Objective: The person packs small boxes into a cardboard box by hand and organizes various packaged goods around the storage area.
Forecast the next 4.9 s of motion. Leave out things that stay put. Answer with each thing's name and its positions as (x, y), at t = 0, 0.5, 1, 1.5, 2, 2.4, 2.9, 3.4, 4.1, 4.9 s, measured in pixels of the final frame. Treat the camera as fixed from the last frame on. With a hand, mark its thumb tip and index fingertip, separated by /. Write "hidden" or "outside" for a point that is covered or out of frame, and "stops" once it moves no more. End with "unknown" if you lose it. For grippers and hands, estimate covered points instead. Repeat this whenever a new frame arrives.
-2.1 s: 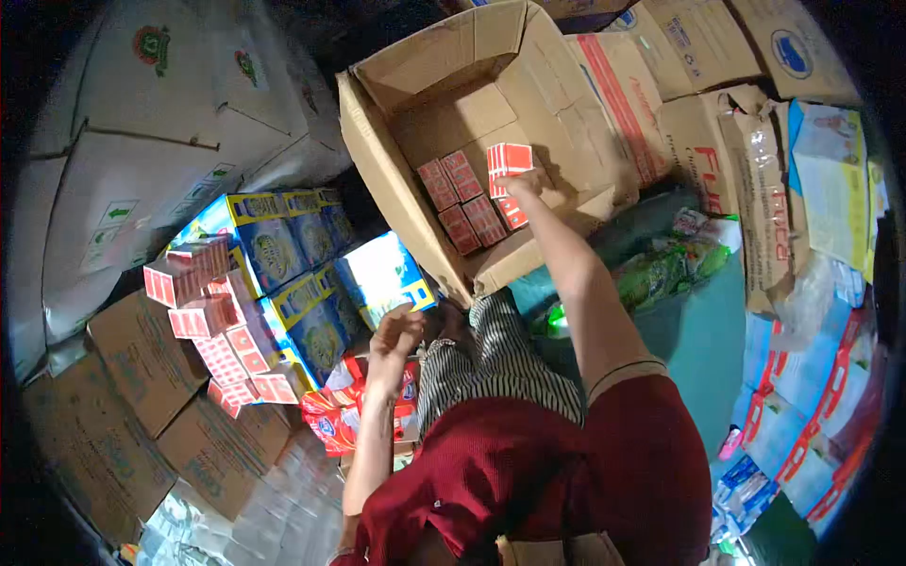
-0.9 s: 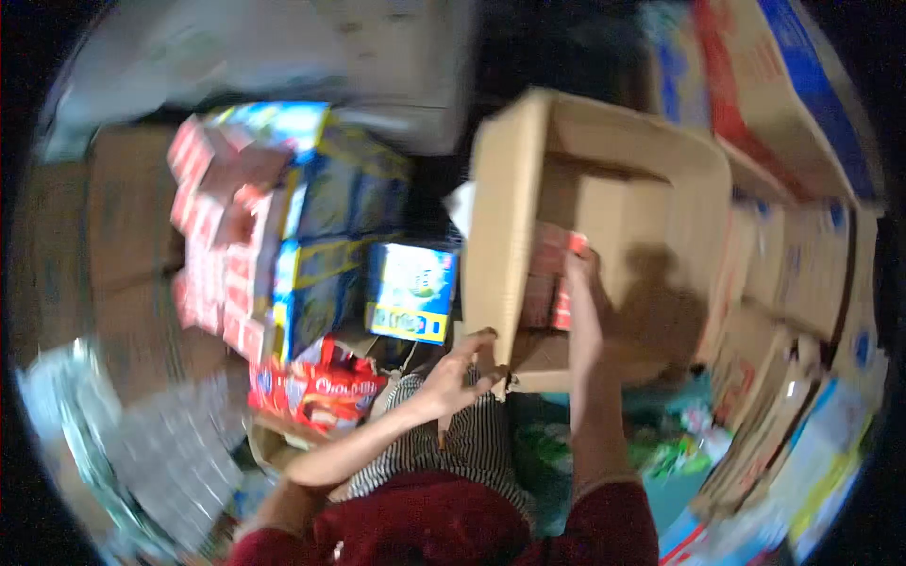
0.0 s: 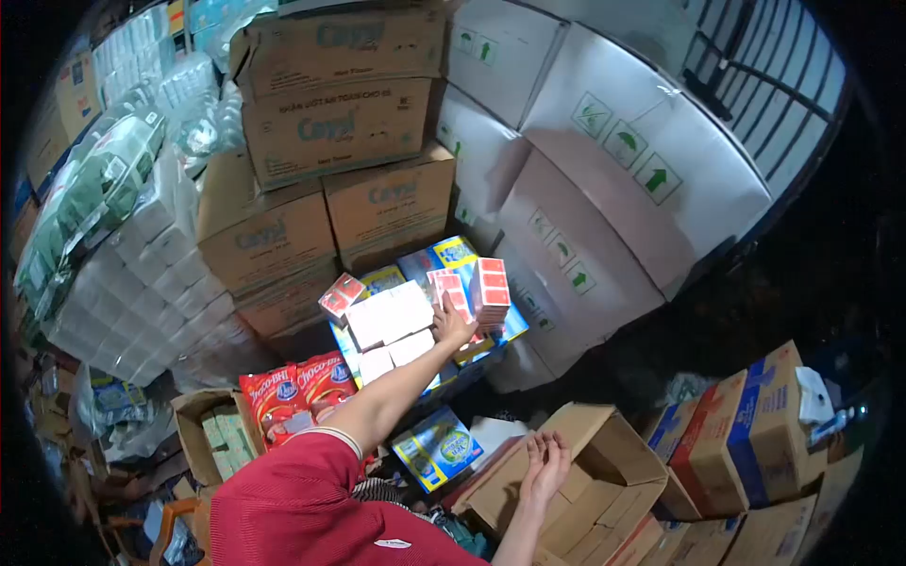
red and white pack of small boxes: (449, 294) (440, 303) (463, 350) (523, 428) (513, 433) (524, 451) (598, 503) (563, 521) (535, 529) (539, 533)
left hand: (477, 323)/(441, 291) (451, 318)/(425, 297) (423, 380)/(443, 359) (485, 446)/(513, 418) (487, 397)/(523, 410) (511, 430)/(523, 440) (540, 509)/(543, 493) (547, 516)/(568, 489) (539, 520)/(559, 510) (507, 456)/(513, 446)
right hand: (553, 441)/(555, 432) (546, 449)/(546, 440) (500, 424)/(502, 412) (525, 455)/(536, 437) (495, 458)/(543, 442) (507, 475)/(549, 461) (590, 511)/(598, 510) (550, 523)/(567, 535) (526, 532)/(531, 537) (578, 470)/(579, 463)

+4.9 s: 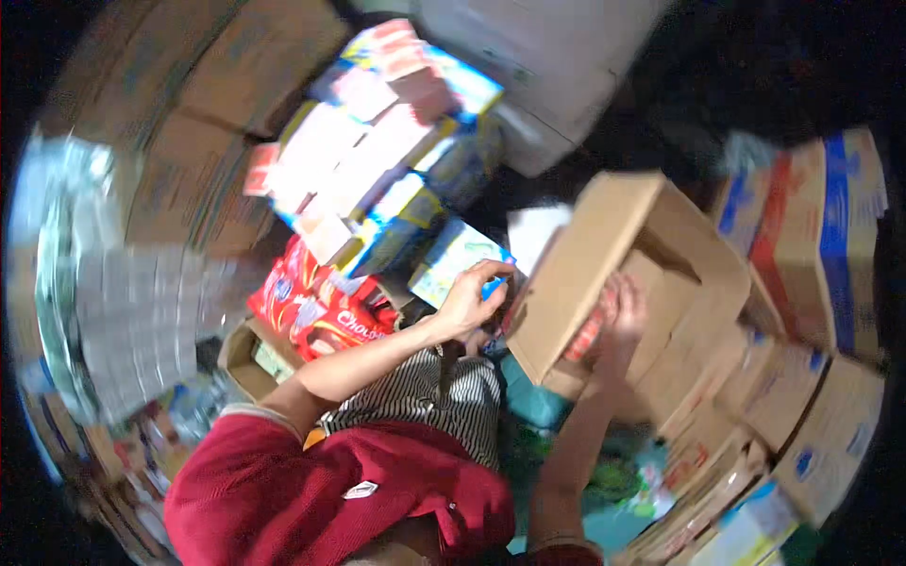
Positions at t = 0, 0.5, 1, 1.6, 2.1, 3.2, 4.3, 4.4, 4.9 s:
red and white pack of small boxes: (401, 54) (401, 54) (400, 54) (361, 195) (417, 296) (572, 403) (628, 266) (623, 248) (605, 233)
left hand: (503, 288)/(510, 270) (371, 116)/(335, 101) (421, 54)/(382, 40) (318, 224)/(346, 193) (380, 272)/(420, 256) (544, 355)/(562, 335) (594, 306)/(604, 258) stops
right hand: (624, 289)/(625, 274) (420, 275)/(426, 257) (464, 284)/(475, 265) (390, 250)/(434, 217) (413, 299)/(479, 261) (571, 409)/(595, 382) (607, 272)/(611, 276) (605, 258)/(608, 261) (586, 247)/(590, 248)

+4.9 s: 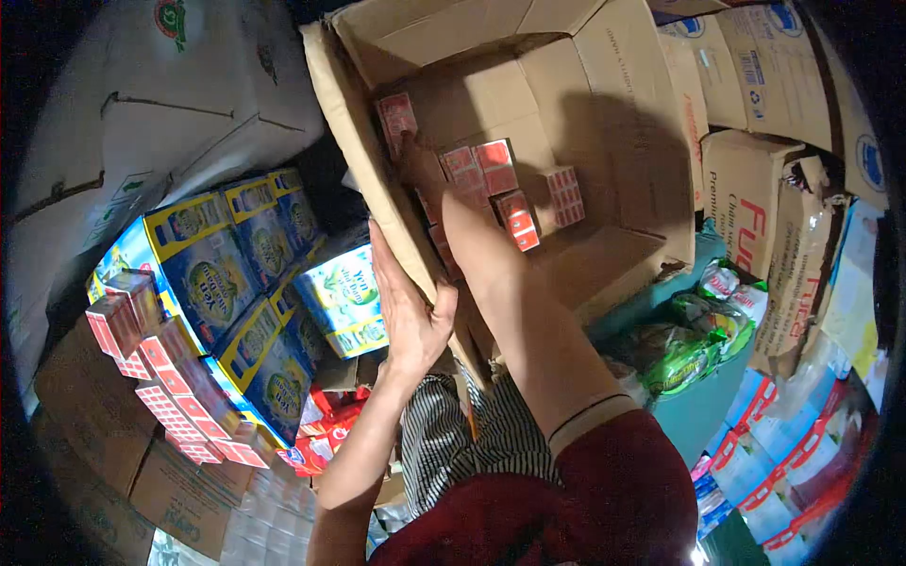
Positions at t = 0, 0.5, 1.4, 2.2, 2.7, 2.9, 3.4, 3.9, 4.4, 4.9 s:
red and white pack of small boxes: (565, 197) (560, 198) (539, 208) stops
red and white pack of small boxes: (116, 324) (116, 324) (116, 324) (116, 324) (116, 324) (116, 324) (105, 324) (133, 373) (244, 457) (357, 416)
left hand: (441, 279)/(371, 227) (446, 287)/(376, 226) (443, 287)/(378, 228) (444, 283)/(378, 224) (273, 390)/(206, 373) (190, 430)/(158, 439) (98, 316)/(85, 356) (119, 428)/(118, 381) (281, 519)/(179, 483) (339, 451)/(327, 402)
right hand: (407, 151)/(413, 144) (566, 180)/(577, 173) (527, 189)/(549, 164) (483, 165)/(491, 146) (211, 322)/(196, 284) (212, 428)/(202, 417) (274, 463)/(265, 446) (260, 462)/(248, 440) (248, 495)/(240, 433) (391, 481)/(390, 403)

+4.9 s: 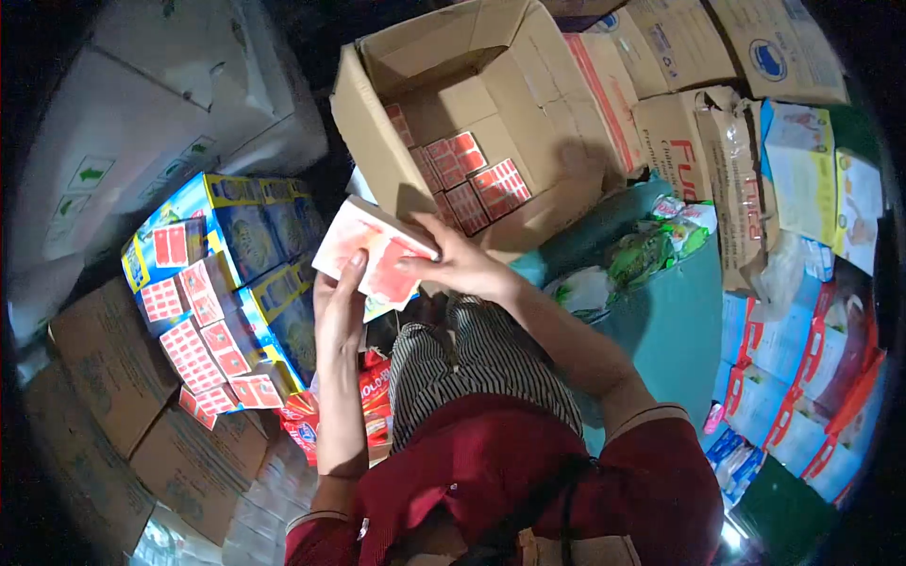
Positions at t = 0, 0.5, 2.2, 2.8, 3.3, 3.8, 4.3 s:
red and white pack of small boxes: (375, 255) (500, 129) (492, 143) stops
red and white pack of small boxes: (258, 391) (258, 391) (258, 391) (249, 389) (260, 405) (258, 383) (414, 215)
left hand: (363, 255)/(356, 234) (459, 185)/(435, 145) (413, 209)/(367, 182) (261, 371)/(236, 411) (261, 426)/(258, 423) (250, 406)/(240, 384) (386, 278)/(348, 245)
right hand: (400, 269)/(400, 226) (508, 131)/(502, 131) (413, 149)/(399, 126) (283, 385)/(275, 378) (293, 431)/(264, 393) (280, 398)/(263, 362) (459, 223)/(438, 203)

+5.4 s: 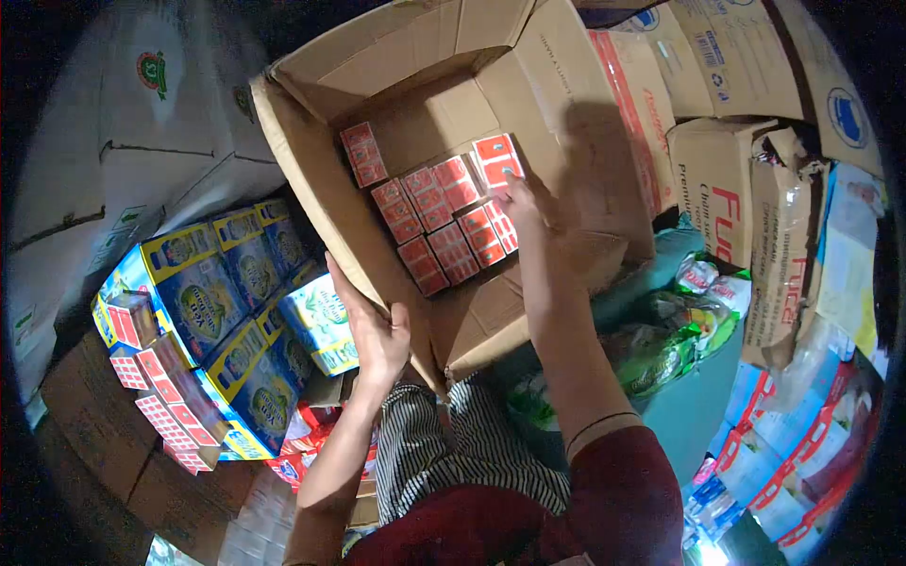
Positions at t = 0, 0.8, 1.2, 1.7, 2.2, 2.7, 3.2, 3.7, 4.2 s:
red and white pack of small boxes: (194, 424) (194, 424) (194, 424) (194, 424) (190, 423) (222, 440) (280, 471) (480, 198) (464, 186)
left hand: (394, 306)/(330, 258) (396, 301)/(331, 258) (379, 327)/(305, 290) (203, 438)/(178, 451) (208, 430)/(183, 444) (243, 451)/(212, 456) (285, 496)/(244, 471) (374, 351)/(279, 315) (400, 324)/(337, 281)
right hand: (508, 171)/(506, 177) (512, 168)/(506, 173) (397, 178)/(393, 158) (259, 451)/(250, 433) (244, 454)/(239, 444) (249, 464)/(241, 439) (284, 467)/(271, 429) (514, 237)/(504, 202) (479, 190)/(486, 184)

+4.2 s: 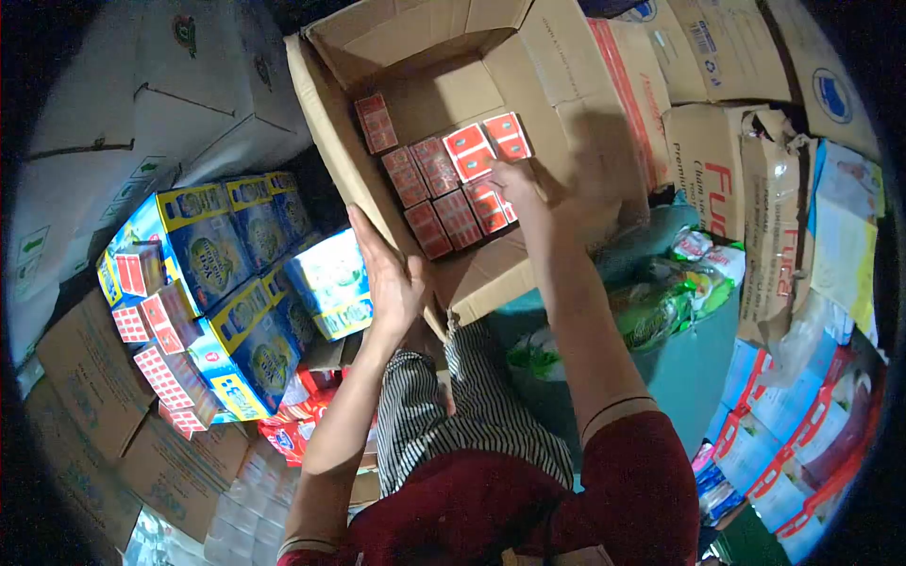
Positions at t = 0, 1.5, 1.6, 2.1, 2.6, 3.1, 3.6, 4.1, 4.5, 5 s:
red and white pack of small boxes: (185, 419) (185, 419) (185, 419) (189, 421) (208, 463) (218, 440) (277, 436) (476, 179) (432, 218) (429, 227)
left hand: (408, 258)/(353, 210) (396, 277)/(345, 227) (302, 327)/(243, 308) (209, 418)/(166, 425) (232, 470)/(189, 444) (263, 469)/(182, 441) (365, 417)/(261, 406) (410, 256)/(356, 208) stops
right hand: (484, 156)/(490, 152) (389, 160)/(387, 137) (280, 275)/(271, 245) (253, 419)/(250, 414) (233, 413)/(238, 412) (251, 440)/(245, 390) (327, 395)/(319, 278) (467, 158)/(523, 121) (431, 207)/(458, 180) (416, 233)/(426, 212)

